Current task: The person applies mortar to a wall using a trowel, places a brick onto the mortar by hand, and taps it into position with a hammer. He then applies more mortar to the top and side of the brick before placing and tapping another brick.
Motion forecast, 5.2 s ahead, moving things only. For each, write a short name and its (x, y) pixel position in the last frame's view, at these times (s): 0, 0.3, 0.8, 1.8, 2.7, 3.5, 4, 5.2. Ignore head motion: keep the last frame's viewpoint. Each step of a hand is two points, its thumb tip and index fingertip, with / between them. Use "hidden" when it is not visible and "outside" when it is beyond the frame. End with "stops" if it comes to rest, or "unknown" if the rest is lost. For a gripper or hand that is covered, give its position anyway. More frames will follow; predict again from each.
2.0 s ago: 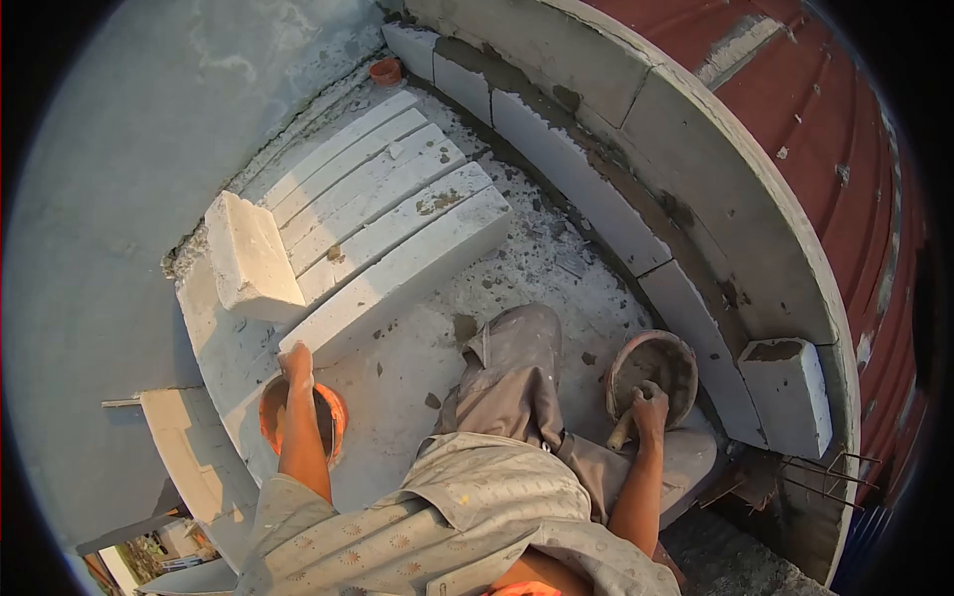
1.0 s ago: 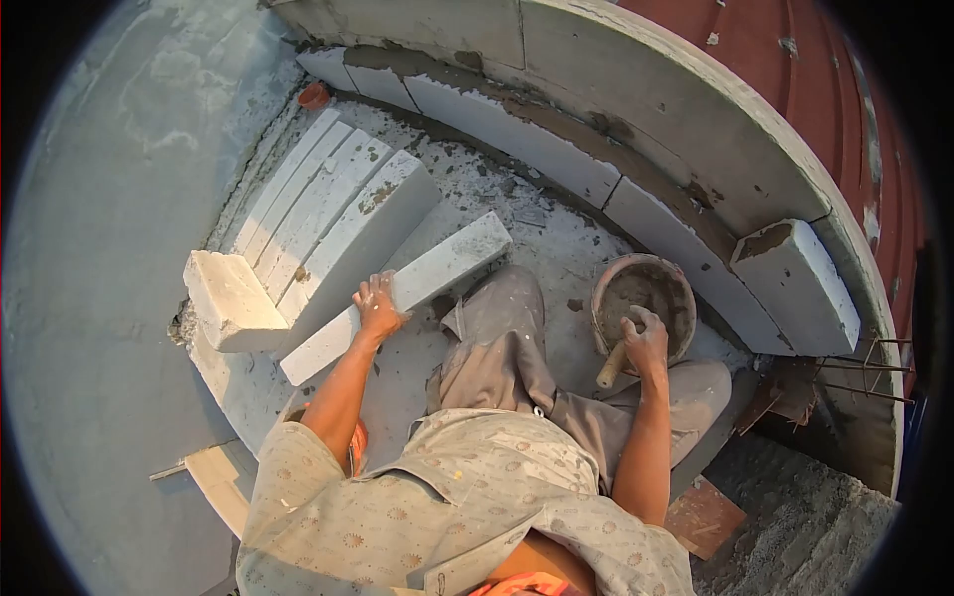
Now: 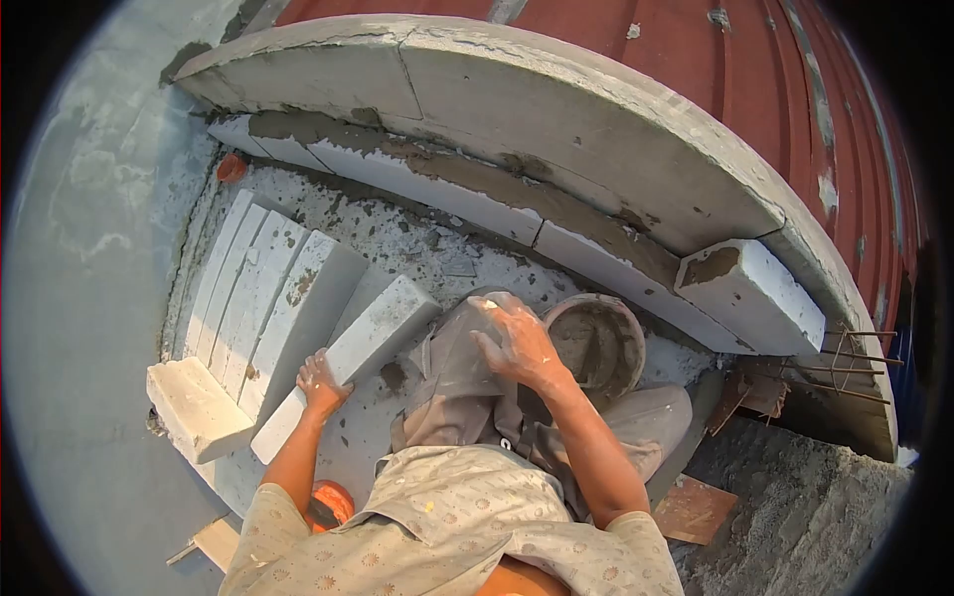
long white concrete block: (352, 358) (347, 362) (352, 355) (611, 198) (604, 188) (552, 175) (558, 173) (542, 180)
claw hammer: hidden hidden hidden (661, 391) (661, 391) (729, 361) (778, 334) (405, 72)
left hand: (351, 387)/(320, 350) (350, 389)/(322, 350) (328, 407)/(303, 365) (526, 177)/(573, 124) (535, 177)/(583, 126) (400, 134)/(361, 78) (415, 127)/(378, 80) (413, 132)/(356, 86)
right hand: (479, 337)/(476, 300) (386, 324)/(367, 310) (398, 327)/(373, 306) (692, 265)/(707, 200) (703, 249)/(724, 203) (645, 437)/(638, 432) (735, 377)/(761, 359) (429, 95)/(423, 55)

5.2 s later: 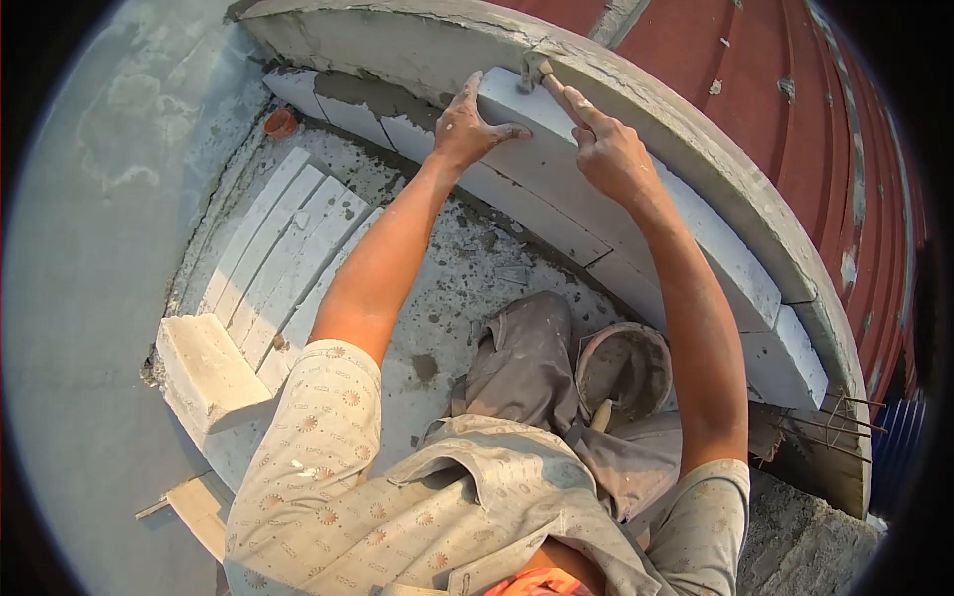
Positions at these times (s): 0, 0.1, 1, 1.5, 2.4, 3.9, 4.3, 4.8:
long white concrete block: (634, 216) (632, 215) (640, 214) (620, 196) (628, 207) (636, 214) stops
wooden-handled trowel: (611, 398) (611, 398) (611, 398) (611, 398) (611, 398) (611, 405) (639, 411) (644, 406)
claw hammer: (549, 82) (547, 73) (609, 119) (734, 227) (837, 363) hidden hidden hidden
left hand: (527, 138)/(475, 74) (528, 134)/(476, 69) (533, 136)/(481, 76) (533, 138)/(482, 79) (732, 310)/(754, 257) (729, 240)/(750, 201) (728, 234)/(748, 198) (725, 226)/(749, 195)
right hand: (579, 116)/(579, 75) (586, 111)/(582, 72) (638, 170)/(635, 122) (739, 275)/(751, 239) (802, 387)/(829, 367) (631, 421)/(644, 420) (645, 441)/(650, 433) (661, 440)/(659, 443)

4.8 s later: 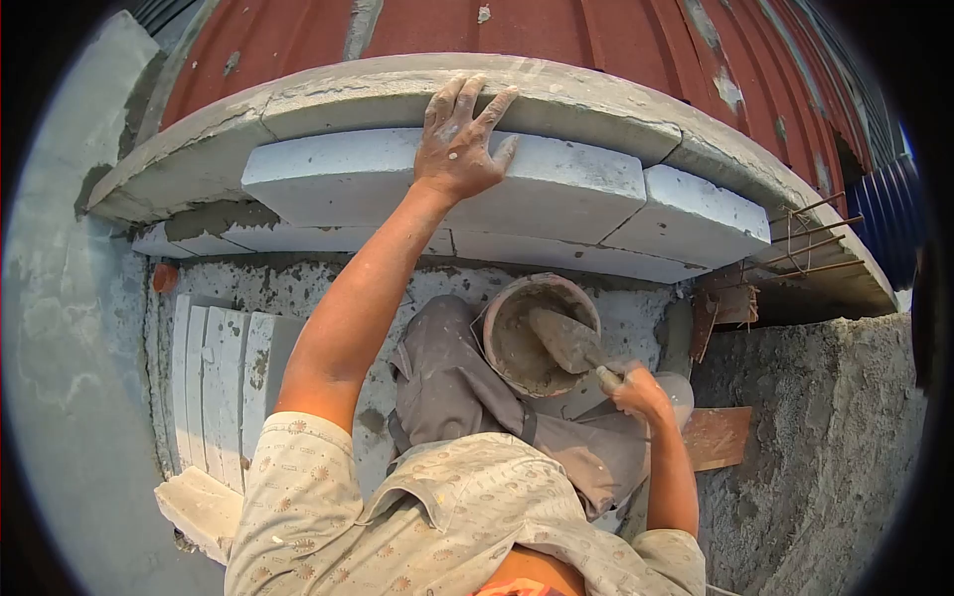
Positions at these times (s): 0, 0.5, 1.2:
wooden-handled trowel: (577, 350) (703, 249) (671, 228)
right hand: (604, 377)/(607, 380) (704, 331)/(722, 303) (716, 307)/(718, 273)

